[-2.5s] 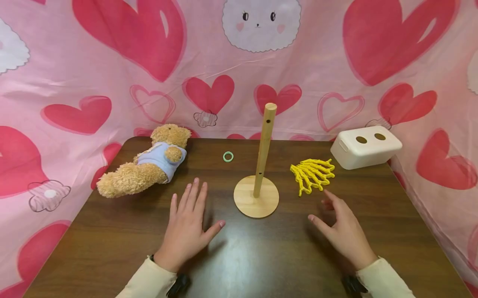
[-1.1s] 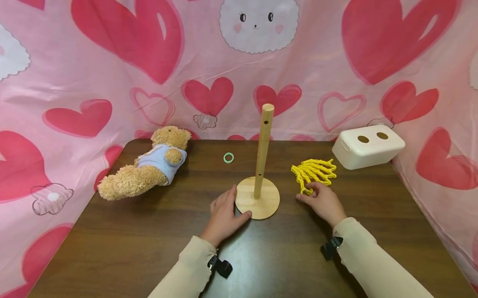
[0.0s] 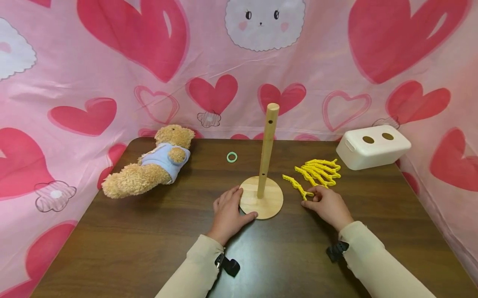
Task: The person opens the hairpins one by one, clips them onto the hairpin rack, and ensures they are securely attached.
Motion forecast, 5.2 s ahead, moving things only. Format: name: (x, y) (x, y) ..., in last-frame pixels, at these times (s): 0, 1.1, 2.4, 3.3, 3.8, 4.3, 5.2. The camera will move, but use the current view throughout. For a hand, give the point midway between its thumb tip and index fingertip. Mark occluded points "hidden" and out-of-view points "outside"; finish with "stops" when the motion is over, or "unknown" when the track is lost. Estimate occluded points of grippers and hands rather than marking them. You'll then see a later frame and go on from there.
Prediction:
yellow hair clip: (297, 185) (285, 188) (271, 184) stops
right hand: (306, 199) (300, 202) (286, 197) (282, 190) (282, 188) (284, 190) (296, 190)

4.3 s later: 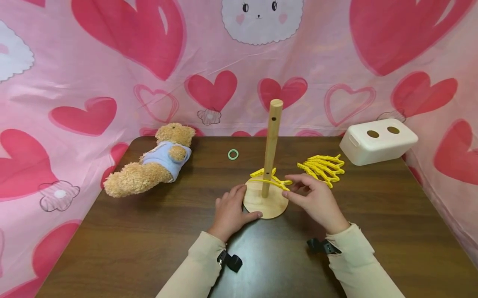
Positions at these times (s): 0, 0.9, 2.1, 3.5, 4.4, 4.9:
yellow hair clip: (311, 171) (311, 171) (311, 171) (309, 176) (302, 179) (307, 174)
right hand: (285, 187) (297, 187) (327, 184) (320, 188) (318, 188) (325, 178)

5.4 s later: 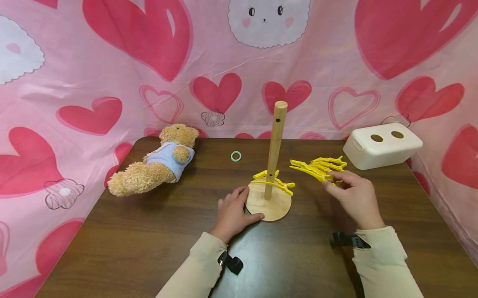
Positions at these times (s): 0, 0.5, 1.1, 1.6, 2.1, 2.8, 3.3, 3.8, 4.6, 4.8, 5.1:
yellow hair clip: (311, 171) (306, 169) (297, 172) (290, 173) (283, 173) (278, 173) stops
right hand: (328, 179) (325, 180) (316, 184) (308, 184) (303, 181) (295, 182) (293, 180) (293, 180) (303, 179) (310, 177) (320, 174)

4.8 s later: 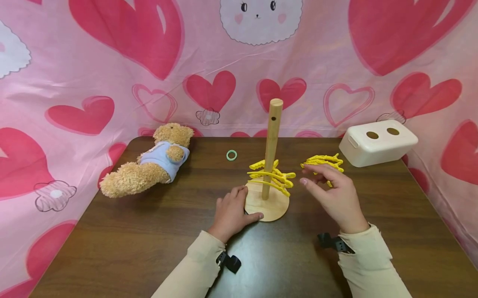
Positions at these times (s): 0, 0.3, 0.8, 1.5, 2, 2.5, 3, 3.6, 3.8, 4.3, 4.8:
right hand: (304, 176) (314, 172) (327, 169) (334, 170) (331, 176) (328, 180) (329, 181) (327, 184) (329, 187) (333, 177) (333, 173)

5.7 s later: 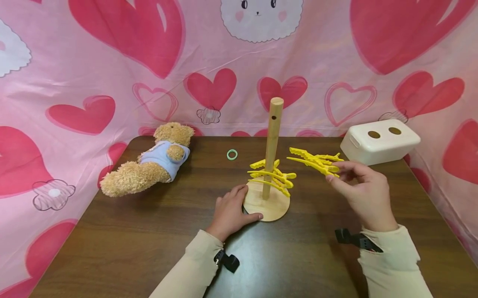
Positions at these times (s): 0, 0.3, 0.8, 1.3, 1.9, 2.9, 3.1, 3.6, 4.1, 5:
yellow hair clip: (313, 161) (310, 163) (300, 166) (288, 168) (283, 167) (276, 168) stops
right hand: (334, 172) (331, 174) (322, 178) (309, 179) (304, 176) (294, 175) (294, 176) (294, 177) (300, 175) (327, 168)

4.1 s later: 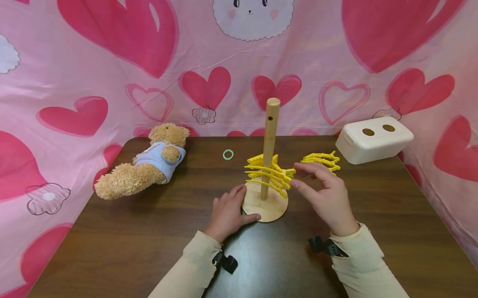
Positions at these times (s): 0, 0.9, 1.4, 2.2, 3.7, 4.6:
right hand: (294, 175) (321, 167) (329, 170) (334, 173) (335, 169) (334, 163)

